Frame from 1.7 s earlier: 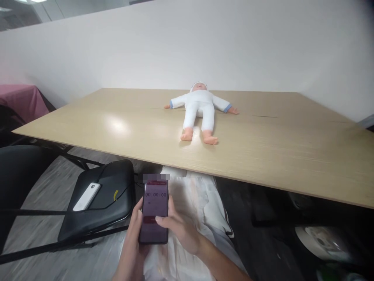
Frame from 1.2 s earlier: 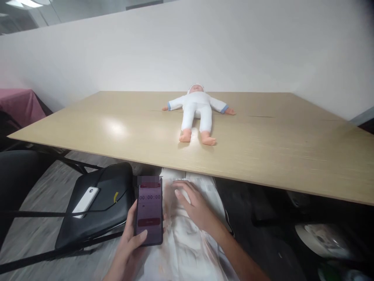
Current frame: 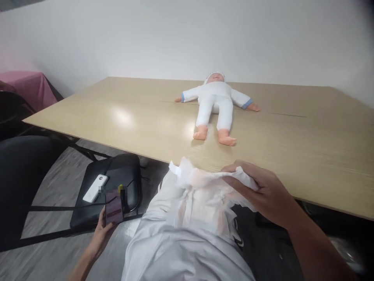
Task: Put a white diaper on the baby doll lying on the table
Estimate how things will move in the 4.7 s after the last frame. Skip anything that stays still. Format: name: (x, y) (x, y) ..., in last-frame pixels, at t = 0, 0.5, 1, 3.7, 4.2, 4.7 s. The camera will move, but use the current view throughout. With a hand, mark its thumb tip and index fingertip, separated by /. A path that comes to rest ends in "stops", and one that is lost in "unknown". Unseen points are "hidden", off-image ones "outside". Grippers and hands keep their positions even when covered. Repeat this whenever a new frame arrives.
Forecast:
black smartphone: (114, 208) (115, 193) (127, 172) stops
white diaper: (206, 205) (215, 175) (223, 150) hidden hidden (233, 152)
left hand: (117, 218)/(109, 204) (110, 197)/(107, 196) unknown

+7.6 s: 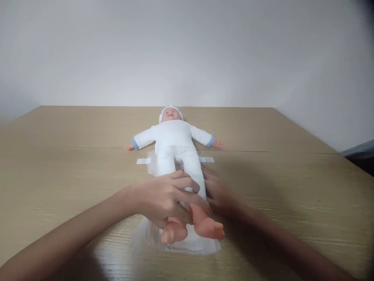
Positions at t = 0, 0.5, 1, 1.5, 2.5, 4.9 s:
white diaper: (179, 201) (182, 204) (182, 204) (182, 204) (182, 204) (176, 190)
left hand: (189, 228)/(183, 221) (188, 226)/(177, 222) (168, 224)/(167, 221) (153, 226)/(164, 217) (152, 166)/(154, 160) (165, 175)/(166, 171)
right hand: (193, 191)/(186, 180) (202, 192)/(196, 186) (219, 211)/(204, 201) (218, 205)/(205, 201) (213, 195)/(196, 198) (173, 200)/(159, 195)

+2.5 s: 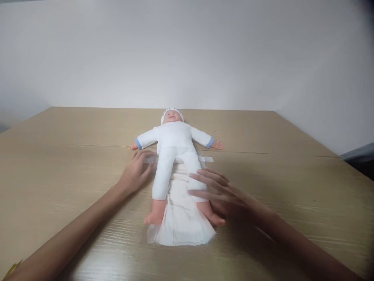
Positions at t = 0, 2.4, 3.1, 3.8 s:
white diaper: (181, 199) (176, 187) (179, 188) (179, 188)
left hand: (153, 164)/(156, 158) (166, 172)/(167, 168) (164, 194)/(178, 192) (162, 191)/(168, 190)
right hand: (210, 192)/(193, 193) (172, 192)/(159, 188) (189, 201)/(185, 193) (212, 199)/(195, 199)

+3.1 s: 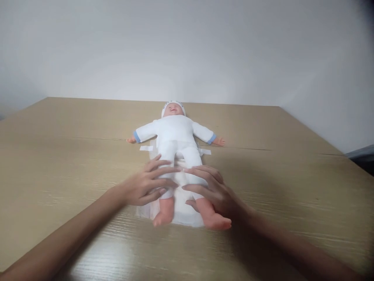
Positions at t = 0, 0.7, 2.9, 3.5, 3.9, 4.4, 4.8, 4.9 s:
white diaper: (178, 183) (178, 183) (177, 148) (175, 149) (175, 150) (173, 156) stops
baby doll in white outfit: (176, 142) (176, 143) (175, 143) (175, 143) (175, 143) (174, 148) stops
left hand: (163, 190)/(177, 187) (161, 186)/(168, 185) (165, 125)/(159, 140) (159, 128)/(165, 134) (160, 132)/(158, 142) (158, 136)/(156, 140) (182, 137)/(188, 133) (194, 153)/(199, 145)
right hand: (189, 197)/(185, 189) (212, 195)/(195, 195) (191, 123)/(192, 137) (188, 125)/(189, 135) (190, 127)/(196, 140) (189, 134)/(197, 145) (187, 135)/(193, 146) (189, 138)/(193, 147)

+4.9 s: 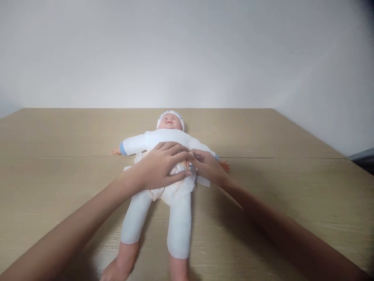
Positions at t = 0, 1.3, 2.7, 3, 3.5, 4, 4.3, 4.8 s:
white diaper: (168, 178) (166, 178) (165, 178) (162, 180) (161, 176) (166, 178) stops
left hand: (192, 175)/(197, 163) (188, 176)/(193, 161) (175, 157)/(186, 147) (168, 157)/(180, 142) (132, 163)/(129, 162) (138, 166)/(133, 171) (138, 161)/(135, 167) (139, 161)/(136, 166)
right hand: (184, 154)/(190, 163) (183, 159)/(193, 172) (175, 157)/(184, 163) (173, 158)/(177, 159) (159, 166)/(158, 166) (137, 157)/(133, 152) (145, 151)/(137, 150) (142, 156)/(147, 162)

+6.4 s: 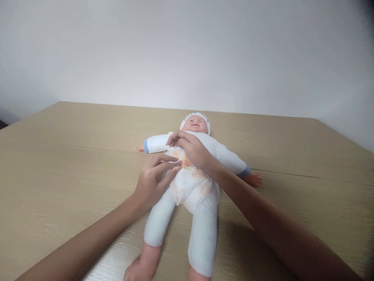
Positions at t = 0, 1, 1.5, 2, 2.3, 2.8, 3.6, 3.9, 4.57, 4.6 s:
white diaper: (192, 181) (195, 182) (195, 181) (195, 180) (195, 179) (193, 182) (194, 182) (197, 185) stops
left hand: (177, 168)/(183, 167) (191, 181)/(195, 152) (185, 209)/(178, 188) (179, 205)/(179, 196) (179, 205)/(187, 195) (180, 204)/(185, 195) (188, 207)/(186, 191) (192, 212)/(184, 202) (191, 206)/(192, 202) (191, 207)/(193, 203)
right hand: (178, 145)/(171, 146) (206, 189)/(200, 162) (209, 223)/(216, 211) (228, 213)/(218, 210) (211, 213)/(216, 203) (210, 207)/(211, 207) (209, 208)/(225, 195) (212, 206)/(223, 200) (217, 214)/(226, 208) (218, 216)/(226, 207)

